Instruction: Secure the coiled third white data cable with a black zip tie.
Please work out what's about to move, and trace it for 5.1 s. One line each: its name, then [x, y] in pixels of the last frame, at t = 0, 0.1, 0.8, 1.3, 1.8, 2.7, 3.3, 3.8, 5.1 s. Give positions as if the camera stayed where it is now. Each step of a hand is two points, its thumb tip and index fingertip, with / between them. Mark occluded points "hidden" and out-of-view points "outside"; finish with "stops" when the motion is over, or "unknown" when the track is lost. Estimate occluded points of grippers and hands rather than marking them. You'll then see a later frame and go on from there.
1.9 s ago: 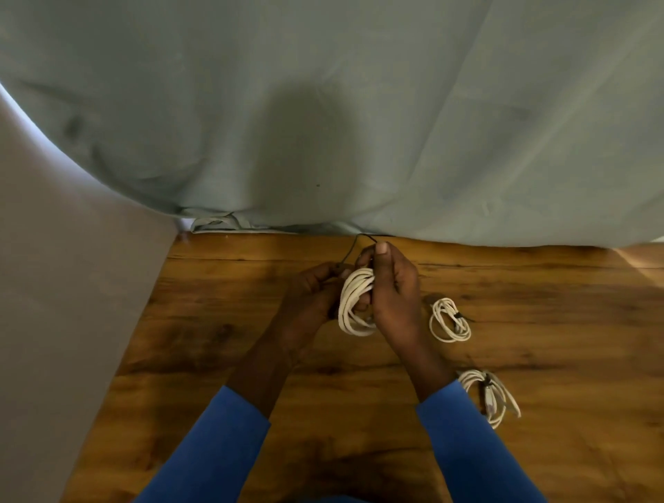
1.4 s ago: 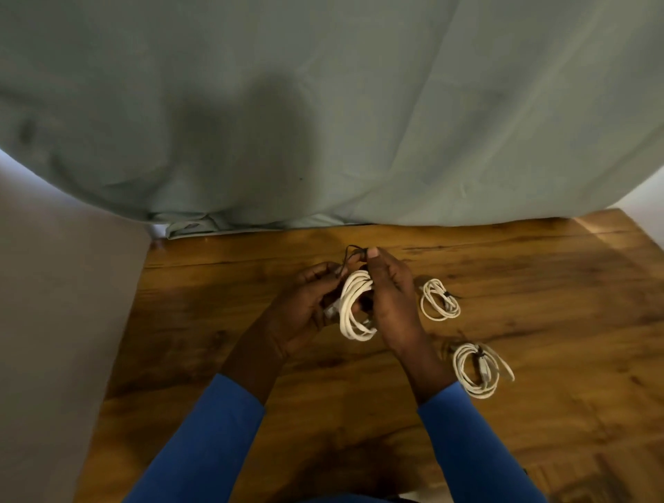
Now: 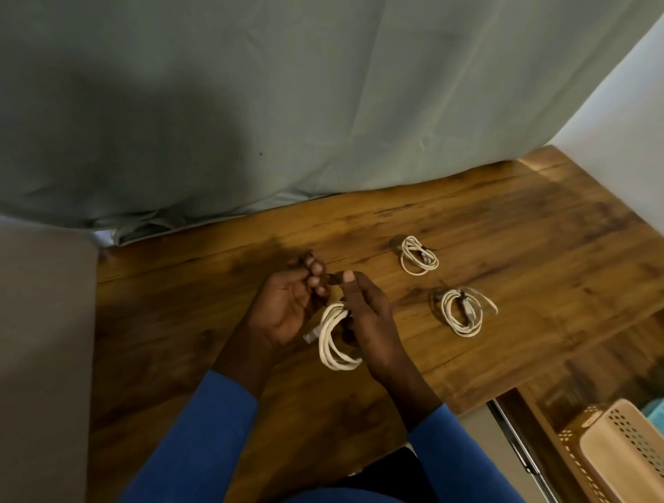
coiled white data cable: [338, 336] [339, 336] [325, 323] [339, 325] [338, 329] [368, 323] [378, 325] [382, 321] [351, 335]
black zip tie: [332, 280] [329, 284] [315, 277] [320, 292] [320, 288] [348, 287] [362, 291] [360, 287] [324, 264]
left hand: [315, 270]/[317, 257] [317, 280]/[323, 268] [312, 269]/[315, 264] [318, 272]/[328, 251] [322, 279]/[331, 254] [358, 264]/[369, 244] [372, 268]/[379, 250] [376, 264]/[371, 251] [294, 201]/[298, 199]
right hand: [345, 273]/[330, 288] [340, 276]/[332, 292] [324, 276]/[324, 273] [335, 282]/[338, 269] [329, 284]/[330, 272] [365, 274]/[359, 264] [380, 272]/[368, 264] [380, 277]/[374, 268] [335, 286]/[329, 268]

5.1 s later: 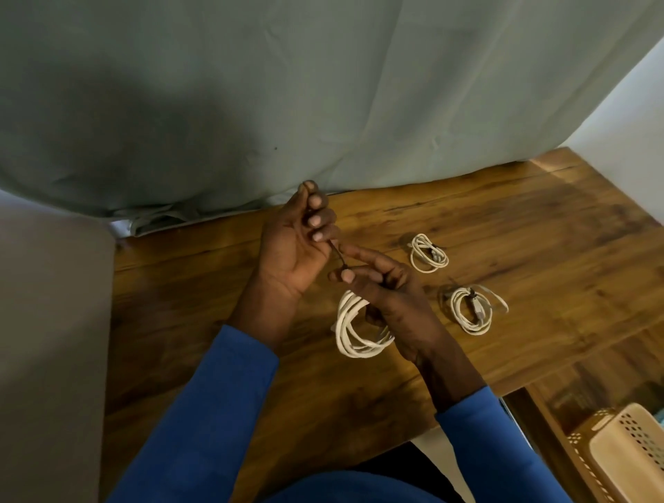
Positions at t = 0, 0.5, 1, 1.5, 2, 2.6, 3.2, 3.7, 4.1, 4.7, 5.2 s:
coiled white data cable: [362, 325] [348, 315] [330, 324] [329, 317] [350, 295] [342, 281] [338, 285] [345, 291] [330, 292] [321, 304] [324, 280]
black zip tie: [337, 254] [320, 254] [306, 261] [303, 251] [342, 273] [347, 256] [343, 255] [351, 262] [317, 259] [306, 279] [319, 257]
left hand: [310, 192]/[313, 190] [284, 190]/[285, 191] [267, 203]/[260, 202] [263, 180]/[260, 180] [342, 241]/[347, 256] [262, 235]/[276, 244] [335, 294]/[334, 256] [331, 292]/[339, 275] [307, 263]/[309, 257] [296, 271]/[292, 265] [314, 280]/[321, 274]
right hand: [348, 277]/[342, 259] [350, 258]/[331, 277] [324, 280]/[330, 296] [324, 292]/[328, 284] [357, 259]/[340, 271] [335, 267]/[336, 247] [327, 270]/[330, 255] [336, 276]/[327, 276] [323, 267]/[309, 261] [316, 286]/[312, 278] [324, 263]/[324, 247]

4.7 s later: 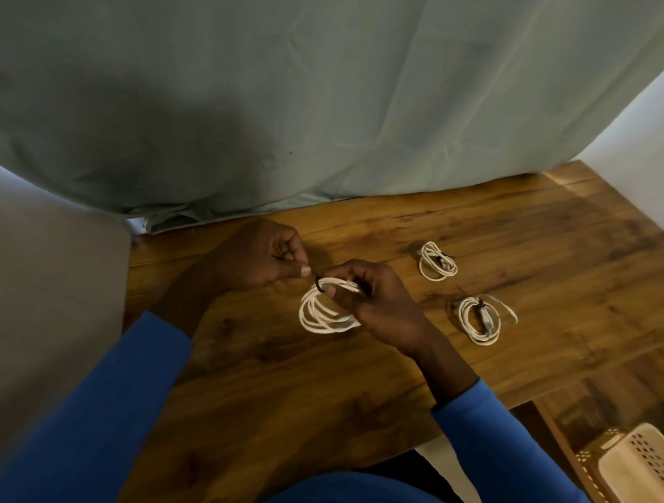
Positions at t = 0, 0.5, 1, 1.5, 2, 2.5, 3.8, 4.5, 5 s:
coiled white data cable: [331, 306] [334, 283] [333, 279] [333, 286] [344, 285] [346, 308] [348, 286] [337, 314] [350, 322]
black zip tie: [317, 281] [331, 259] [338, 260] [346, 263] [351, 252] [332, 272] [351, 256] [339, 299] [357, 304]
left hand: [308, 273]/[304, 266] [326, 282]/[332, 277] [304, 254]/[312, 253] [328, 287]/[333, 268] [340, 285]/[345, 262] [331, 255]/[340, 235] [325, 260]/[333, 248] [344, 259]/[353, 263] [354, 282]/[347, 294]
right hand: [327, 288]/[323, 280] [335, 266]/[335, 250] [339, 262]/[338, 248] [346, 261]/[346, 250] [350, 262]/[353, 250] [338, 286]/[338, 272] [356, 271]/[351, 243] [367, 290]/[350, 272] [381, 289]/[365, 273]

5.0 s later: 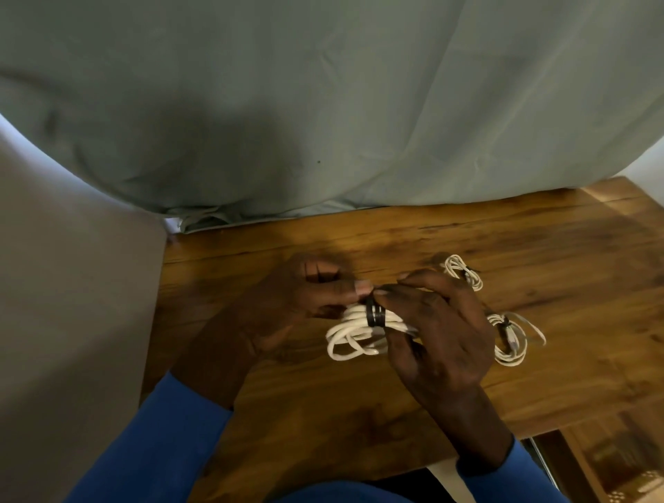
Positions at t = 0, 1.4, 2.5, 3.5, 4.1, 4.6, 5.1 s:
coiled white data cable: [367, 329] [369, 364] [375, 291] [366, 297] [363, 282] [371, 265] [376, 264]
black zip tie: [375, 312] [353, 353] [364, 271] [358, 273] [359, 275] [350, 263] [363, 267]
left hand: [373, 290]/[366, 301] [361, 338]/[360, 340] [364, 286]/[363, 278] [348, 288]/[343, 278] [354, 290]/[350, 249] [348, 277]/[344, 247] [358, 282]/[353, 248]
right hand: [400, 298]/[385, 282] [375, 325]/[361, 322] [368, 297]/[373, 282] [366, 293]/[363, 280] [368, 287]/[363, 292] [366, 281]/[361, 280] [372, 277]/[364, 282]

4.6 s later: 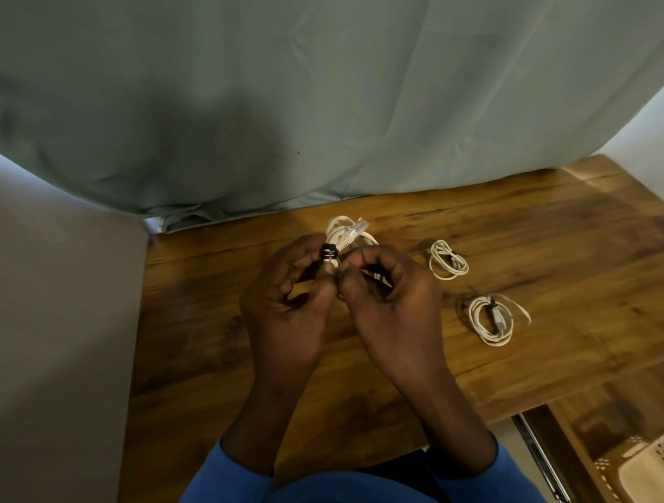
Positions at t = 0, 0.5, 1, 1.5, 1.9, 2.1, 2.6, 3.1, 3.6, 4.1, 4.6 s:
coiled white data cable: [350, 254] [355, 252] [351, 268] [353, 270] [358, 265] [360, 274] [361, 272] [370, 254] [393, 256] [381, 275] [366, 298]
black zip tie: [329, 253] [342, 256] [343, 257] [348, 274] [352, 271] [353, 270] [351, 277] [361, 269] [373, 263] [354, 264] [344, 273]
left hand: [328, 268]/[321, 238] [338, 272]/[330, 238] [345, 271]/[331, 243] [353, 283]/[347, 258] [360, 278]/[350, 254] [360, 280]/[345, 255] [350, 289]/[341, 248] [356, 287]/[353, 254] [367, 281]/[366, 271] [344, 273]/[349, 271] [330, 274]/[337, 275]
right hand: [345, 270]/[340, 270] [351, 266]/[344, 271] [354, 260]/[345, 268] [356, 274]/[351, 284] [360, 277]/[356, 283] [362, 276]/[357, 280] [360, 282]/[353, 290] [372, 273]/[365, 275] [378, 281]/[379, 268] [363, 270]/[395, 233] [367, 268]/[361, 240]

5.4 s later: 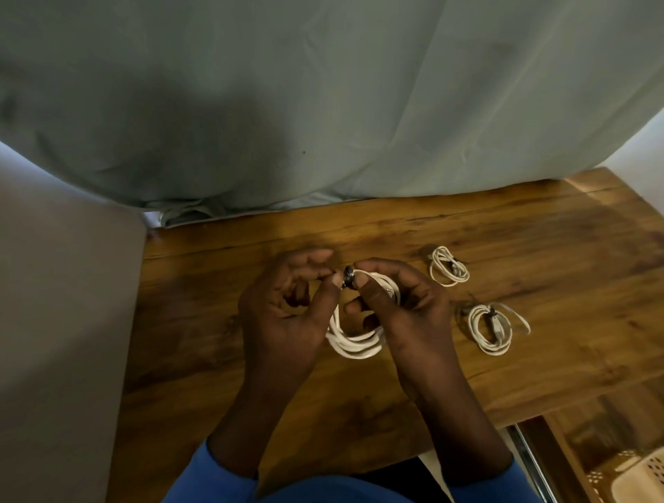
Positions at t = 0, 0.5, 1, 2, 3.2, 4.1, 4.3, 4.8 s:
coiled white data cable: [362, 315] [361, 308] [348, 300] [359, 295] [348, 298] [328, 316] [326, 314] [379, 318]
black zip tie: [349, 277] [344, 273] [338, 263] [343, 260] [346, 259] [352, 280] [347, 282] [397, 302]
left hand: [335, 272]/[330, 255] [335, 278]/[341, 268] [323, 256]/[334, 248] [330, 252]/[342, 244] [335, 249]/[346, 242] [346, 280]/[347, 271] [344, 285]/[347, 278] [377, 305]/[379, 287]
right hand: [363, 278]/[359, 268] [357, 277]/[360, 264] [353, 268]/[356, 252] [359, 279]/[366, 256] [356, 265]/[354, 248] [361, 283]/[356, 279] [357, 287]/[350, 284] [412, 307]/[403, 309]

